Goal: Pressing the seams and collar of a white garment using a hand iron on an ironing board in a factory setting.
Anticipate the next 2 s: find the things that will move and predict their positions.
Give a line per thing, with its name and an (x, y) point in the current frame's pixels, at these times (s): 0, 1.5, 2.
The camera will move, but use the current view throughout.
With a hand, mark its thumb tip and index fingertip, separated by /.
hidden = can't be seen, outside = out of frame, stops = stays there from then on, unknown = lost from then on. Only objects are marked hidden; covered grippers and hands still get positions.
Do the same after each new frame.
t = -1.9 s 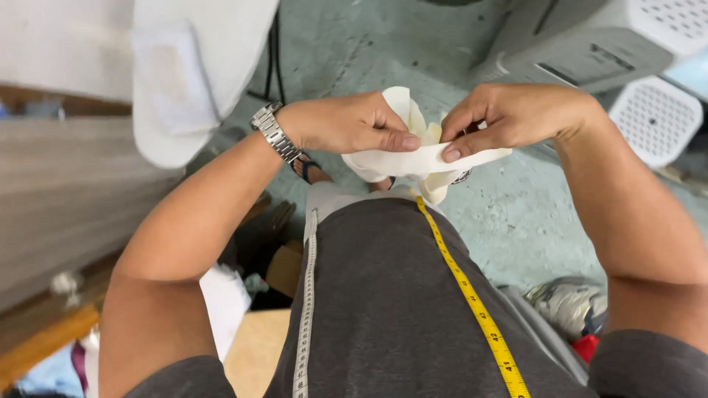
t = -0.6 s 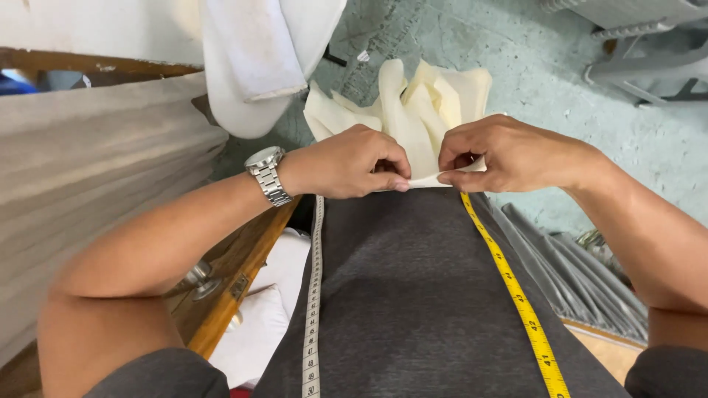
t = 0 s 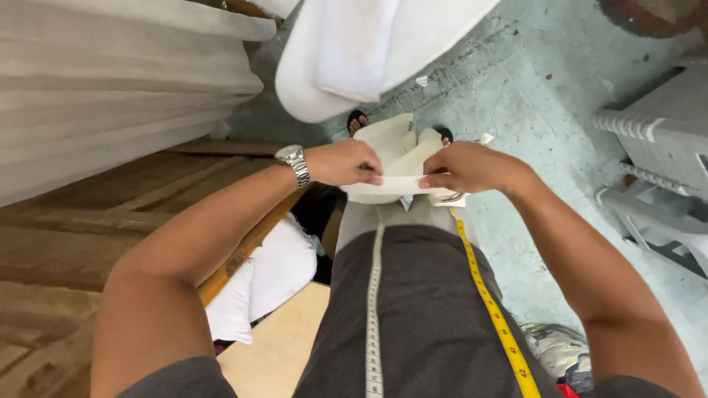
cream-white collared garment with patterned trim: (400, 168) (320, 90) (311, 84)
left hand: (381, 183)/(381, 182) (325, 61)/(317, 58) (321, 63)/(314, 52)
right hand: (422, 185)/(418, 183) (360, 99)/(372, 94) (347, 78)/(351, 72)

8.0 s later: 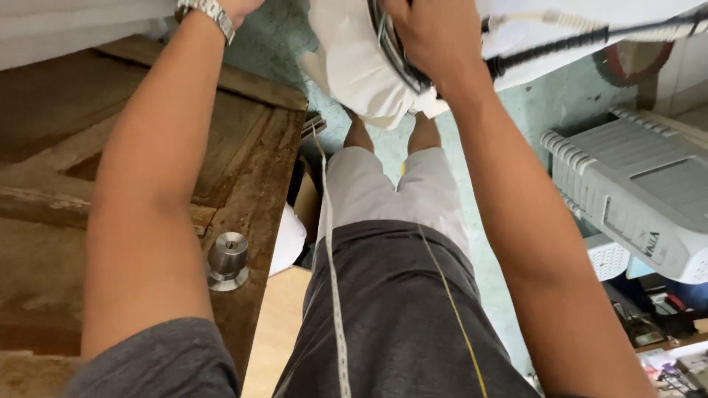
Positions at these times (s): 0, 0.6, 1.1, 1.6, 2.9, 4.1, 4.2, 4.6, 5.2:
cream-white collared garment with patterned trim: (356, 64) (356, 64) (395, 57) (341, 33) (388, 45) outside outside outside outside
black and chrome hand iron: (407, 44) (431, 70) (464, 86) (697, 61) hidden hidden hidden hidden hidden
right hand: (389, 8)/outside (407, 31)/(435, 41) (429, 73)/(455, 73) (683, 21)/(677, 51) outside outside outside outside outside

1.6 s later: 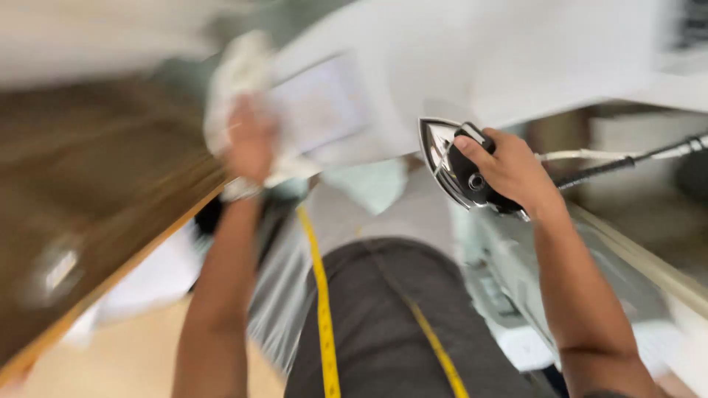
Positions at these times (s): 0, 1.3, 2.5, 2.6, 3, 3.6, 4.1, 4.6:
cream-white collared garment with patterned trim: (246, 99) (266, 115) outside outside outside outside outside outside
black and chrome hand iron: (465, 166) hidden hidden hidden hidden hidden hidden outside
left hand: (273, 112)/(253, 93) (245, 104)/(252, 82) outside/(416, 383) outside outside outside outside/(484, 378) outside/(456, 376)
right hand: (459, 136)/(480, 157) (442, 92)/(436, 93) outside/(456, 370) outside/(491, 384) outside outside outside/(471, 380) (465, 394)/(464, 372)

